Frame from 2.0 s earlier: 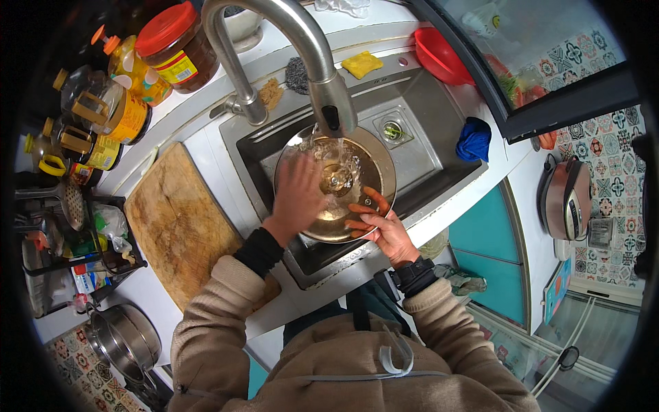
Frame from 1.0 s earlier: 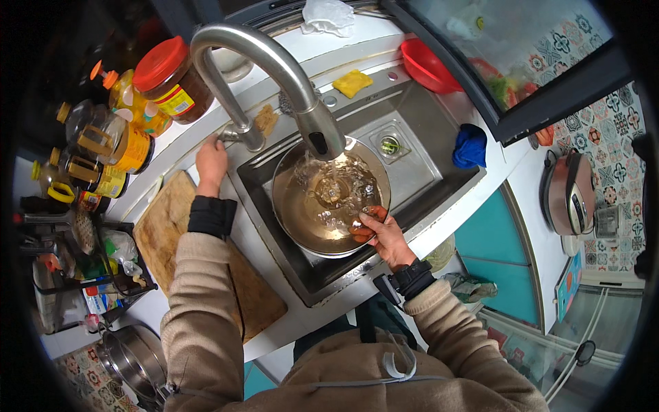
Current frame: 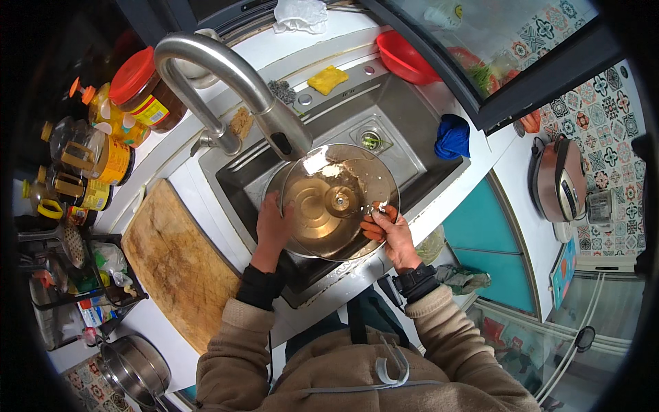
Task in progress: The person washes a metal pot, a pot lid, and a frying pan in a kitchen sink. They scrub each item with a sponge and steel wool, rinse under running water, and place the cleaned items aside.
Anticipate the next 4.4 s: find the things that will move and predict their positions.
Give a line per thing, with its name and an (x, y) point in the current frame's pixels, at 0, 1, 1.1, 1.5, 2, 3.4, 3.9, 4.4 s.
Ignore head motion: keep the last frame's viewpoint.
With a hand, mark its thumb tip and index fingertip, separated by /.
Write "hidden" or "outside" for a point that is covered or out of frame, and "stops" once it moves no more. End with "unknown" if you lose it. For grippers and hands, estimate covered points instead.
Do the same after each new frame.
brown-tinted glass pot lid: (341, 201) (336, 187) (331, 186) (312, 197) (293, 185) (310, 205) (307, 210) (321, 178)
left hand: (289, 195)/(283, 194) (278, 202)/(288, 199) (253, 184)/(256, 181) (200, 150)/(201, 149) (256, 175)/(253, 161) (295, 176)/(301, 160) (314, 160)/(297, 148) (287, 204)/(296, 198)
right hand: (376, 213)/(375, 207) (387, 198)/(376, 187) (379, 198)/(370, 186) (348, 191)/(344, 187) (322, 181)/(321, 170) (345, 205)/(338, 196) (326, 222)/(320, 208) (373, 177)/(366, 173)

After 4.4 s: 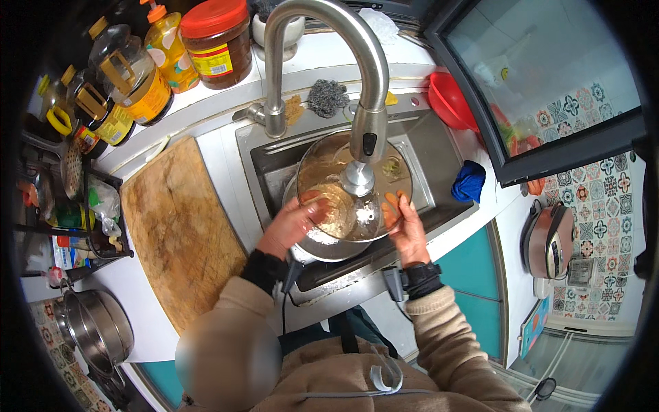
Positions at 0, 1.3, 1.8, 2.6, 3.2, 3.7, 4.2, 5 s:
brown-tinted glass pot lid: (356, 185) (386, 201) (407, 204) hidden hidden (84, 350) (88, 335) (87, 333)
stainless steel basin: (329, 211) (329, 211) (329, 211) (388, 196) (323, 212) stops
left hand: (317, 201)/(326, 198) (249, 128)/(238, 116) (305, 243)/(298, 236) (368, 242)/(365, 229) outside outside outside outside
right hand: (403, 198)/(396, 192) (398, 194)/(393, 195) (422, 197)/(417, 197) (432, 175)/(422, 178) (381, 164)/(374, 156) (79, 326)/(67, 320) (87, 317)/(77, 312) unknown

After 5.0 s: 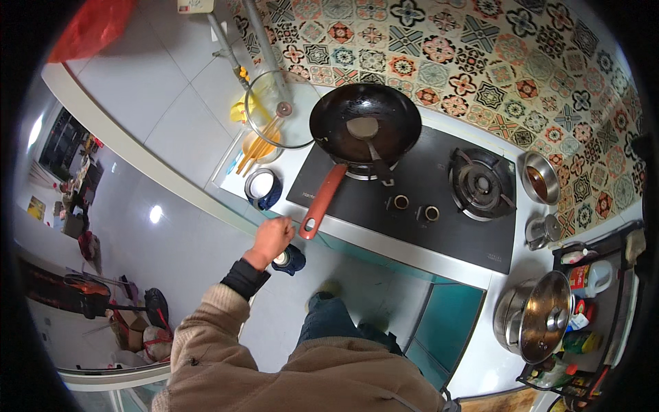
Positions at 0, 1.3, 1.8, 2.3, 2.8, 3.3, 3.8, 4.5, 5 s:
black wok with red handle: (366, 126) (362, 124) (361, 124) (430, 268) outside outside outside outside outside
metal spatula with dark handle: (372, 148) (372, 148) (371, 150) (421, 316) outside outside outside outside outside
left hand: (293, 231)/(287, 232) (236, 195)/(236, 190) (272, 226)/(275, 220) (293, 271)/(297, 270) (352, 394)/(356, 394) outside outside stops

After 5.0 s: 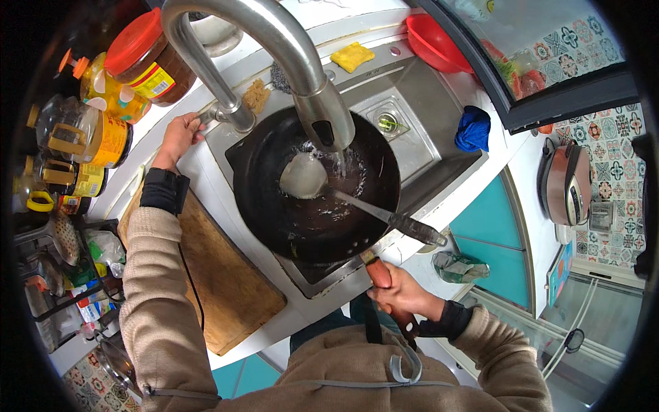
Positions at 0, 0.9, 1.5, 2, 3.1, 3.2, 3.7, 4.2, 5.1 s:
black wok with red handle: (316, 184) (345, 183) (453, 206) (443, 209) stops
metal spatula with dark handle: (358, 203) (388, 211) (466, 231) (455, 239) (473, 266) (471, 267) (481, 268) (482, 267) (464, 257)
tan loofah sponge: (255, 96) (255, 96) (255, 96) hidden (446, 215) (444, 218) (417, 195) (420, 196) (424, 198)
left hand: (198, 120)/(204, 119) (200, 129)/(192, 118) (306, 164)/(306, 155) (265, 89)/(258, 87) (440, 205)/(445, 201) (444, 207)/(448, 202) (423, 183)/(428, 178) (442, 178)/(444, 177) (433, 181)/(431, 177)
right hand: (372, 295)/(373, 278) (381, 299)/(382, 283) (444, 310)/(450, 301) (427, 312)/(432, 301) (459, 303)/(457, 290) (455, 305)/(455, 292) (458, 317)/(460, 300) (462, 316)/(464, 298) (452, 297)/(454, 274)

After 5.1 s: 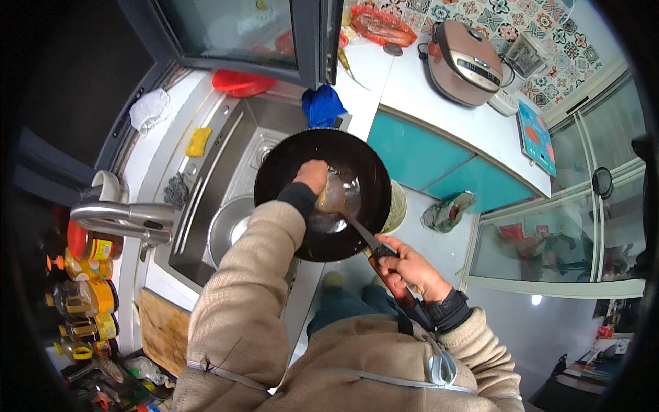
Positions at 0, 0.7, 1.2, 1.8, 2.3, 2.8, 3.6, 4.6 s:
metal spatula with dark handle: (355, 224) (357, 228) (358, 229) (374, 206) (368, 200) (368, 221) (360, 226) (398, 211)
tan loofah sponge: (323, 195) (314, 209) (318, 198) (328, 192) (236, 252) stops
steel wool scrubber: (176, 192) (176, 192) (176, 192) (176, 192) (176, 192) (181, 183) (313, 181) (325, 194)
left hand: (320, 176)/(321, 173) (314, 190)/(314, 187) (315, 179)/(317, 177) (325, 176)/(325, 173) (226, 246)/(228, 242) (189, 190)/(178, 177) (316, 197)/(317, 173) (318, 202)/(325, 192)
right hand: (382, 263)/(377, 240) (385, 267)/(378, 243) (384, 268)/(378, 244) (407, 262)/(405, 236) (411, 258)/(408, 239) (414, 276)/(402, 256) (399, 269)/(404, 259) (427, 264)/(433, 256)

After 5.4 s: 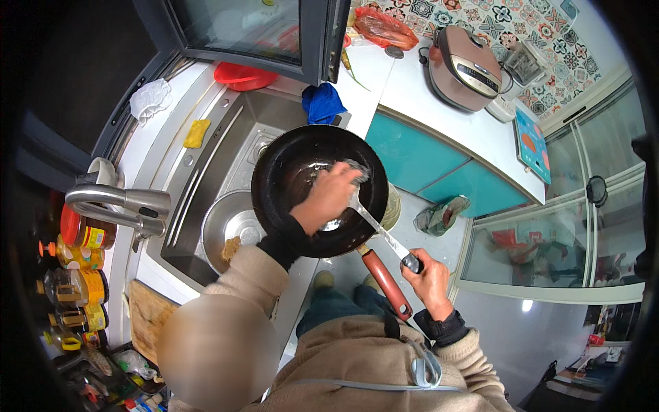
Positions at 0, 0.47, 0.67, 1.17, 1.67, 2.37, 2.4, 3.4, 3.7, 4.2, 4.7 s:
metal spatula with dark handle: (373, 220) (384, 214) (365, 210) (360, 209) (353, 183) (384, 204) (385, 204) (391, 194) (396, 207) (378, 221) (399, 226)
steel wool scrubber: (353, 172) (329, 166) (332, 168) (324, 177) (373, 209) (323, 183) (323, 184) (322, 194) (315, 168) (343, 172) (329, 175)
left hand: (345, 187)/(354, 172) (326, 174)/(327, 157) (330, 188)/(334, 170) (335, 203)/(344, 181) (360, 227)/(378, 208) (312, 186)/(319, 177) (314, 188)/(320, 180) (322, 209)/(331, 199) (310, 178)/(315, 163) (341, 194)/(354, 174) (321, 182)/(332, 175)
right hand: (406, 267)/(410, 259) (413, 263)/(418, 252) (396, 254)/(401, 242) (381, 246)/(389, 234) (381, 236)/(391, 222) (405, 255)/(412, 243) (408, 256)/(415, 244) (409, 259)/(417, 245) (418, 266)/(426, 253) (408, 274)/(414, 261) (426, 279)/(433, 266)

